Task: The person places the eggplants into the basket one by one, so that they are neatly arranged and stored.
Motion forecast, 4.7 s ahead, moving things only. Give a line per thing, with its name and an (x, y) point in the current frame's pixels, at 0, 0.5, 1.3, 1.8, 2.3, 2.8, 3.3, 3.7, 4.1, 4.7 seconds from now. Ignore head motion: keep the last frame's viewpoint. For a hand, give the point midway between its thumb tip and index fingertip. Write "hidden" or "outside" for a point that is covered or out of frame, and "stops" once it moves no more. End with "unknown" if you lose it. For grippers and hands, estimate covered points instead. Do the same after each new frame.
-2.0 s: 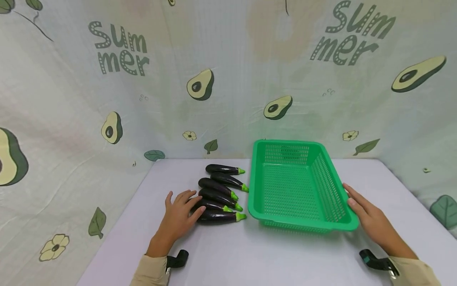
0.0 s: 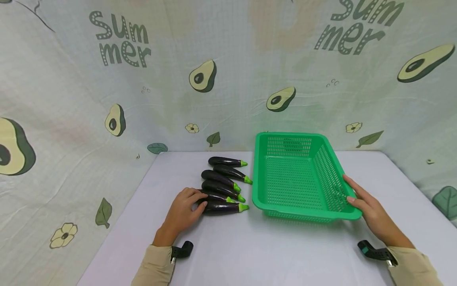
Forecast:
dark purple eggplant with green stem: (223, 208) (223, 208) (225, 210) (225, 209) (224, 210) (223, 209) (222, 205) (221, 203) (221, 200) (220, 183)
left hand: (207, 202) (207, 206) (210, 212) (209, 213) (209, 213) (209, 213) (209, 210) (208, 207) (211, 203) (211, 192)

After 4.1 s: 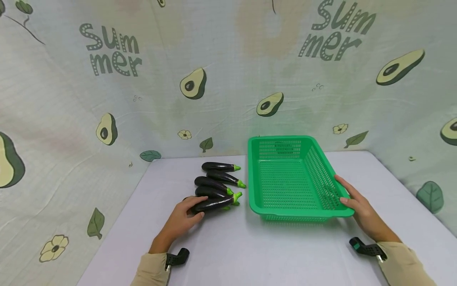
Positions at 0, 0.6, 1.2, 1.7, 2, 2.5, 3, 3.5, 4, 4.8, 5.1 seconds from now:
dark purple eggplant with green stem: (215, 204) (214, 187) (218, 175) (229, 161) (233, 154) (240, 148) (244, 147) (256, 147) (265, 147) (276, 147) (279, 148)
left hand: (206, 208) (205, 197) (213, 183) (224, 167) (229, 158) (238, 151) (242, 150) (252, 148) (263, 147) (272, 149) (274, 149)

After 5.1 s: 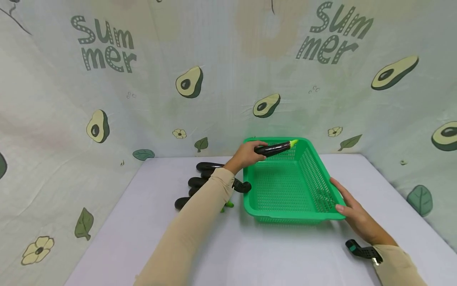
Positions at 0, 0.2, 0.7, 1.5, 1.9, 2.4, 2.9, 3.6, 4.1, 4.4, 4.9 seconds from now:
dark purple eggplant with green stem: (274, 149) (277, 150) (280, 150) (279, 153) (280, 155) (274, 161) stops
left hand: (270, 151) (272, 152) (276, 153) (277, 154) (276, 157) (275, 155) (269, 150) (259, 156) (244, 171) (242, 181) (223, 185)

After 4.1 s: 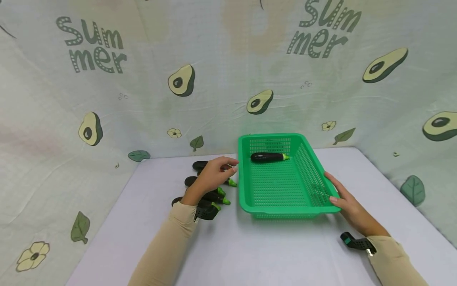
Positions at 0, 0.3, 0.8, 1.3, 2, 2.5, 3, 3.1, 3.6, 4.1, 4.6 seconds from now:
dark purple eggplant with green stem: (195, 204) (195, 204) (195, 204) (195, 204) (195, 204) (195, 204) (194, 204) (194, 204) (193, 203) (192, 199) (192, 195)
left hand: (239, 168) (236, 178) (218, 182) (196, 181) (182, 194) (181, 201) (182, 202) (182, 202) (181, 202) (179, 201) (181, 198)

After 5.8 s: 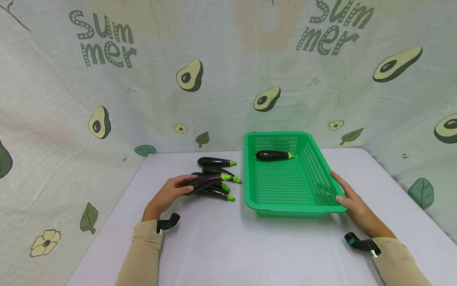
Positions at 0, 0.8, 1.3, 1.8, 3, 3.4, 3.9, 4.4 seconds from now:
dark purple eggplant with green stem: (206, 182) (209, 179) (212, 176) (219, 166) (240, 147) (247, 143) (259, 142) (263, 142)
left hand: (195, 185) (199, 183) (203, 181) (211, 169) (233, 149) (241, 145) (251, 144) (255, 143)

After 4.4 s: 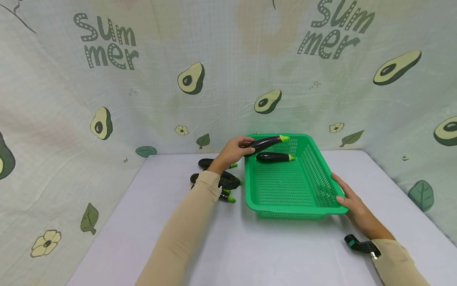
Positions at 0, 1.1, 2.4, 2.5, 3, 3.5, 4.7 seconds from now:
dark purple eggplant with green stem: (264, 144) (275, 141) (283, 149) (282, 149) (282, 151) stops
left hand: (256, 145) (268, 141) (278, 148) stops

